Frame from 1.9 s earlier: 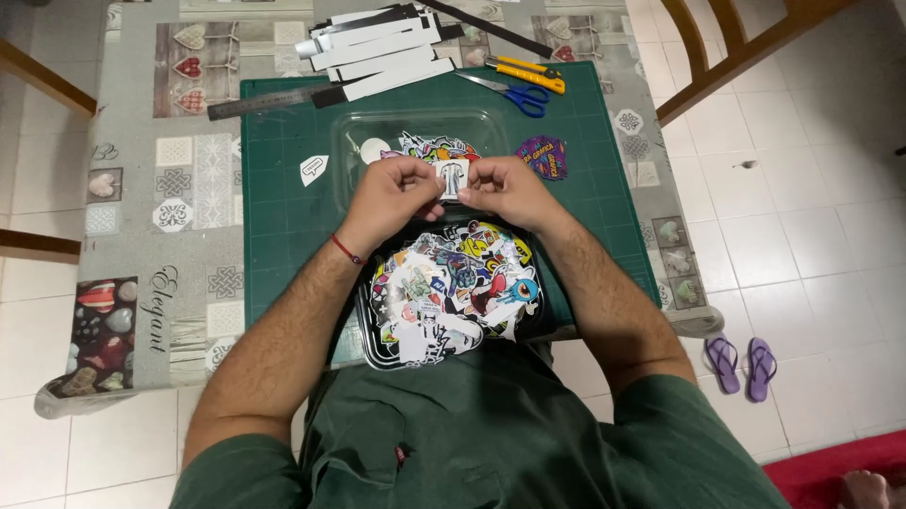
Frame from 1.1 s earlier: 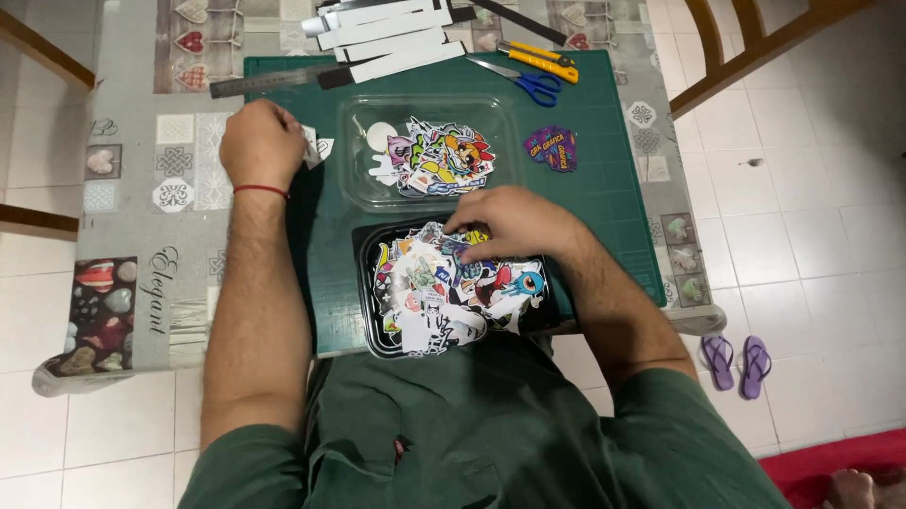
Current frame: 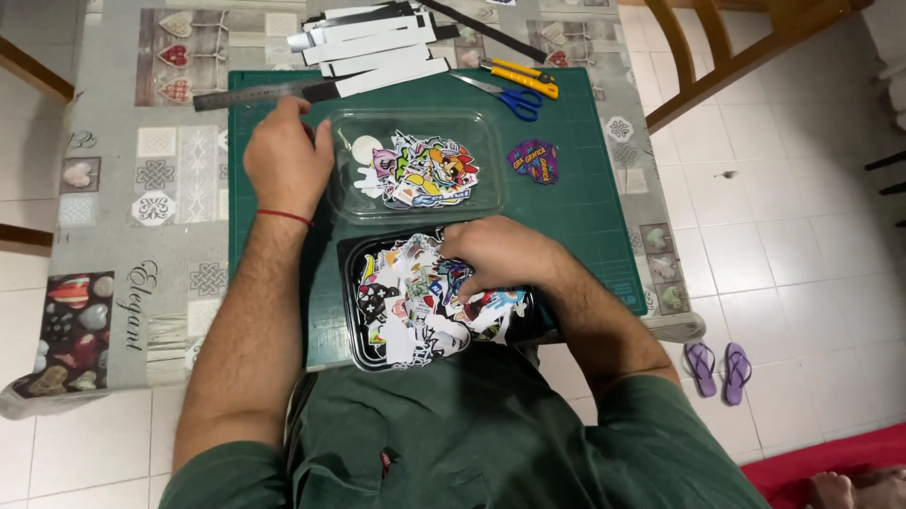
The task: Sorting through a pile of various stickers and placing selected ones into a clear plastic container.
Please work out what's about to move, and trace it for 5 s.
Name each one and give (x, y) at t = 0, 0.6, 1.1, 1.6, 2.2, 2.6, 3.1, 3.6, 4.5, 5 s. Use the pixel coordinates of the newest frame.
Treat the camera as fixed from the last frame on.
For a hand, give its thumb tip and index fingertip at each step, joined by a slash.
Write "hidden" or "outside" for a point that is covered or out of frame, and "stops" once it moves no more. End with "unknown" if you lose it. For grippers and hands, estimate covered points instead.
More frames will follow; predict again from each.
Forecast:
bunch of assorted stickers: (450, 276) (443, 249) (464, 182) (470, 159) (456, 196) (477, 186) (484, 181) (465, 205) (492, 157) (465, 179)
orange and green cartoon sticker: hidden hidden hidden hidden (441, 142) (453, 138) (460, 134) (434, 157) (422, 184) (422, 184)
red and white logo strip sticker: hidden hidden hidden (450, 126) (420, 187) (440, 179) (453, 173) (428, 207) (459, 127) (433, 159)
small white sticker with brown picture: hidden (453, 268) (454, 183) (454, 173) (455, 218) (475, 208) (482, 202) (464, 227) (479, 167) (456, 194)
left hand: (324, 125)/(307, 112) (380, 138)/(375, 126) (431, 196)/(458, 191) (448, 210)/(445, 154) (408, 155)/(403, 161) (391, 143)/(391, 138) (397, 166)/(380, 148) (415, 159)/(413, 159) (398, 169)/(395, 154) (413, 159)/(413, 161)
right hand: (463, 302)/(455, 265) (450, 263)/(458, 243) (462, 179)/(464, 161) (459, 165)/(462, 144) (450, 208)/(446, 189) (476, 201)/(470, 182) (483, 198)/(477, 177) (464, 223)/(454, 202) (487, 165)/(486, 152) (469, 191)/(464, 171)

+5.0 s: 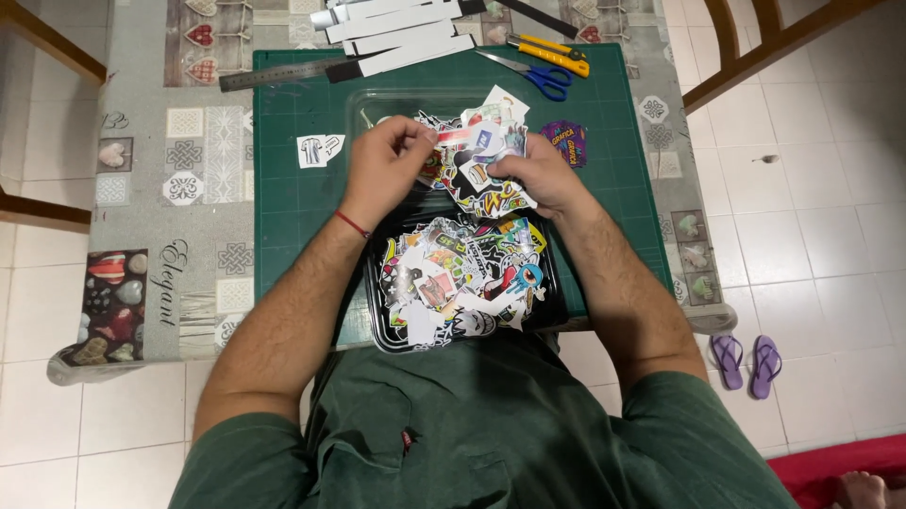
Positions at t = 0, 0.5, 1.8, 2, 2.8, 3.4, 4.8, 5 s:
bunch of assorted stickers: (486, 158) (546, 115) (481, 158) (483, 158) (498, 141) (490, 143) (494, 139) (500, 130)
red and white logo strip sticker: (453, 137) (443, 129) hidden hidden (433, 170) hidden hidden hidden
blue and purple cartoon sticker: hidden (566, 97) (479, 145) (479, 147) (428, 121) hidden hidden hidden
small white sticker with brown picture: (476, 174) (531, 122) hidden hidden (481, 151) (475, 153) (451, 130) (423, 110)
black ghost-shaped sticker: hidden hidden hidden hidden hidden hidden (466, 155) (472, 138)
white sticker with gold ring: hidden hidden (498, 110) (503, 108) (525, 97) (517, 101) (523, 97) (534, 89)
left hand: (432, 137)/(431, 139) (414, 132)/(416, 138) (455, 159)/(453, 146) (454, 165)/(442, 151) (404, 120)/(401, 131) (466, 168)/(449, 133) (436, 133)/(431, 131) (408, 114)/(399, 110)
right hand: (489, 171)/(484, 150) (540, 121)/(542, 106) (463, 171)/(468, 146) (464, 170)/(470, 141) (493, 132)/(495, 129) (487, 150)/(489, 134) (485, 145)/(492, 128) (494, 133)/(502, 118)

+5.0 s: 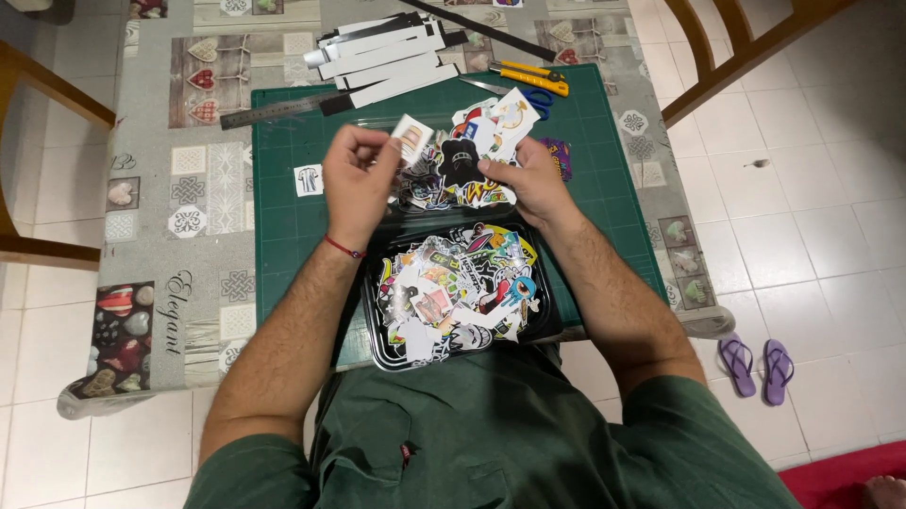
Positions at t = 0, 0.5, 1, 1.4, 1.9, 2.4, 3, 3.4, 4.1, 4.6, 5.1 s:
small white sticker with brown picture: (411, 139) hidden hidden hidden hidden (421, 190) hidden hidden hidden hidden hidden
black ghost-shaped sticker: (459, 161) (457, 163) (458, 163) (451, 174) (445, 173) (387, 134) hidden hidden hidden hidden hidden
blue Michelin strip sticker: hidden hidden hidden hidden (457, 155) (462, 160) (466, 157) (424, 118) hidden hidden hidden
yellow and black figure sticker with white back: hidden hidden hidden hidden hidden (484, 146) (485, 145) (487, 144) (477, 148) (462, 156) (462, 160)
Powerpuff girl sticker: hidden hidden hidden hidden hidden hidden (479, 120) (482, 124) (470, 132) (451, 141) (450, 142)
white sticker with gold ring: (514, 113) (513, 115) (510, 116) (499, 125) (496, 126) (513, 116) (516, 113) (523, 110) (518, 114) (501, 122) (499, 122)
left hand: (396, 142)/(387, 140) (423, 157)/(423, 172) (437, 169)/(431, 162) (451, 189)/(440, 152) (432, 168)/(424, 161) (365, 127)/(357, 119) (426, 159)/(423, 162) (418, 155)/(421, 161) (434, 167)/(431, 160) (445, 180)/(451, 175) (455, 187)/(455, 173)
right hand: (479, 155)/(486, 142) (476, 159)/(483, 144) (475, 158)/(477, 142) (468, 168)/(471, 151) (473, 163)/(473, 160) (482, 148)/(485, 146) (484, 145)/(487, 140) (491, 141)/(494, 137) (480, 149)/(486, 140) (466, 163)/(472, 149) (466, 163)/(473, 153)

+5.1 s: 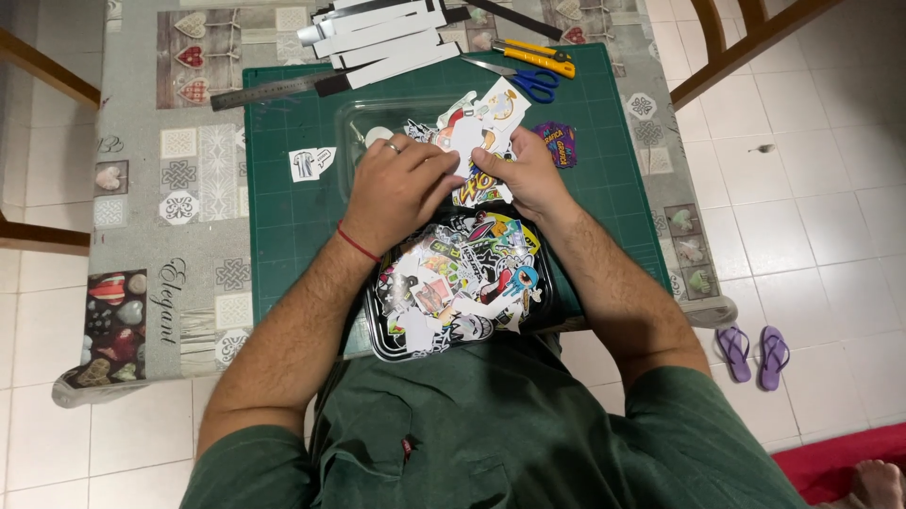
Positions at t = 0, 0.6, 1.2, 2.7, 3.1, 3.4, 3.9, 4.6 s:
bunch of assorted stickers: (480, 146) (479, 148) (509, 129) (478, 154) (486, 140) (490, 139) (481, 145) (474, 151)
yellow and black figure sticker with white back: (464, 143) (458, 137) (426, 119) hidden hidden hidden hidden hidden
Powerpuff girl sticker: (452, 124) (451, 126) (492, 112) (456, 154) (395, 112) (421, 162) stops
white Beatles logo sticker: hidden hidden hidden hidden (464, 115) (470, 109) (460, 116) (443, 126)
white sticker with gold ring: (504, 103) (500, 105) (537, 88) (497, 108) (511, 98) (516, 96) (507, 101) (498, 107)
left hand: (458, 172)/(458, 157) (448, 162)/(449, 160) (387, 124)/(395, 116) (442, 151)/(434, 147) (376, 119)/(369, 112) (408, 150)/(400, 144) (456, 165)/(435, 144) (418, 134)/(411, 125)
right hand: (469, 146)/(475, 135) (466, 152)/(472, 135) (495, 127)/(503, 112) (468, 169)/(471, 143) (480, 154)/(484, 131) (482, 151)/(486, 128) (467, 159)/(476, 133) (464, 169)/(470, 140)

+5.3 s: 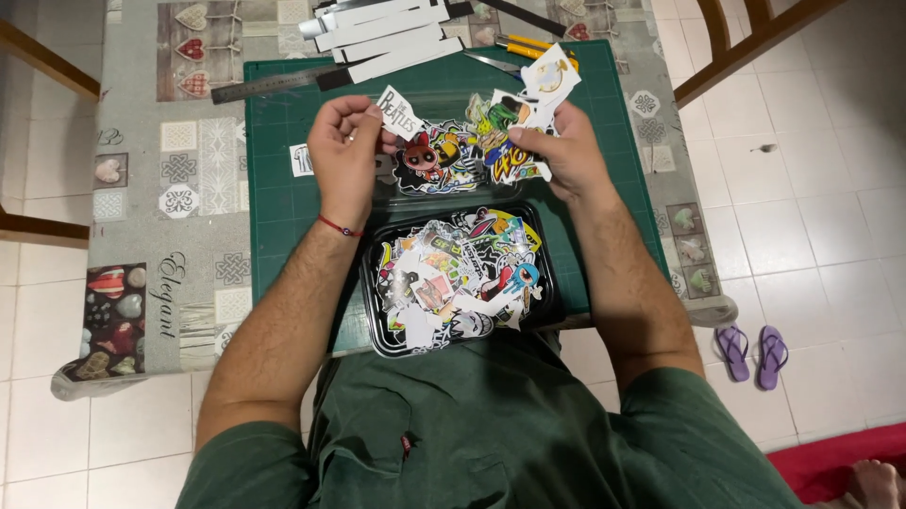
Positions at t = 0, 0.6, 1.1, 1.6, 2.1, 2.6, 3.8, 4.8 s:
bunch of assorted stickers: (524, 124) (479, 151) (468, 170) (467, 178) (471, 165) (479, 159) (506, 136) (480, 159)
white Beatles logo sticker: (399, 113) hidden hidden hidden hidden hidden (415, 141) hidden
white sticker with black and tan bottle: (515, 109) (475, 139) (460, 158) (450, 154) (410, 118) (407, 126) (372, 130) (317, 164)
white sticker with gold ring: (551, 73) (505, 101) (486, 117) (482, 122) (492, 112) (504, 104) (540, 86) (504, 108)
left hand: (376, 112)/(368, 104) (449, 157)/(443, 134) (443, 152)/(442, 148) (438, 149)/(434, 149) (407, 134)/(406, 99) (417, 145)/(415, 135) (360, 120)/(375, 105) (454, 167)/(452, 133)
right hand: (507, 136)/(517, 109) (471, 165)/(481, 137) (458, 182)/(463, 148) (460, 188)/(460, 153) (467, 179)/(469, 140) (471, 169)/(479, 136) (495, 137)/(509, 109) (464, 166)/(476, 133)

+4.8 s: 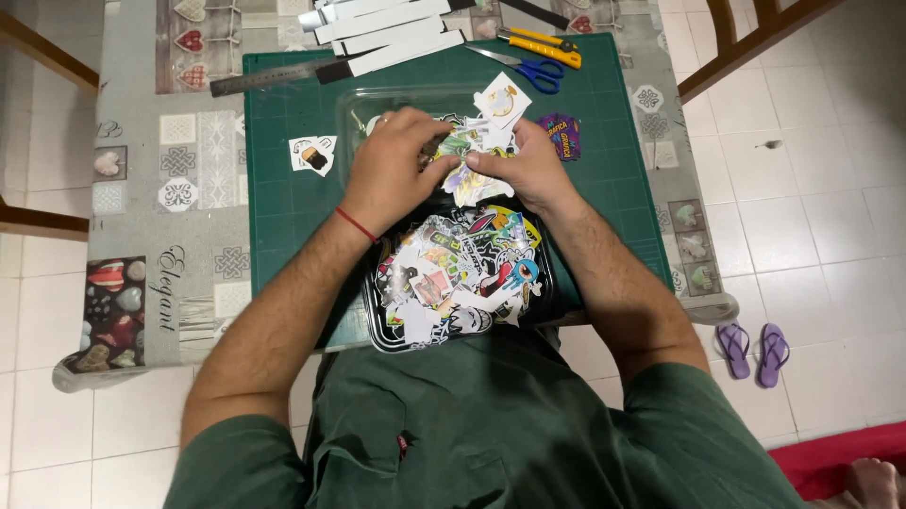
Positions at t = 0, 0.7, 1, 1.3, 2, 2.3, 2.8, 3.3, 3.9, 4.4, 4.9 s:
bunch of assorted stickers: (478, 153) (472, 155) (462, 206) (459, 214) (461, 210) (464, 206) (466, 206) (465, 214) (468, 166) (470, 154) (470, 157)
white sticker with gold ring: (503, 100) (497, 104) (458, 149) (417, 133) (416, 145) (415, 150) (415, 150) hidden hidden hidden hidden
pointed white-backed sticker: hidden hidden hidden (454, 163) (448, 144) (419, 113) hidden hidden hidden hidden hidden
small round white-backed sticker: hidden hidden hidden hidden hidden (457, 154) (460, 151) (428, 149) hidden hidden hidden
left hand: (452, 160)/(449, 126) (400, 124)/(394, 111) (439, 140)/(441, 131) (408, 123)/(410, 115) (428, 148)/(427, 143) (396, 118)/(397, 113) (400, 134)/(416, 128) (420, 145)/(435, 138) (436, 147)/(431, 132) (438, 151)/(419, 114) (435, 144)/(431, 112)
right hand: (462, 160)/(474, 126) (467, 167)/(474, 136) (460, 215)/(450, 181) (459, 222)/(445, 187) (460, 212)/(453, 181) (463, 207)/(444, 164) (462, 209)/(442, 162) (459, 221)/(441, 173) (464, 168)/(465, 136) (461, 146)/(472, 120) (472, 129)/(470, 121)

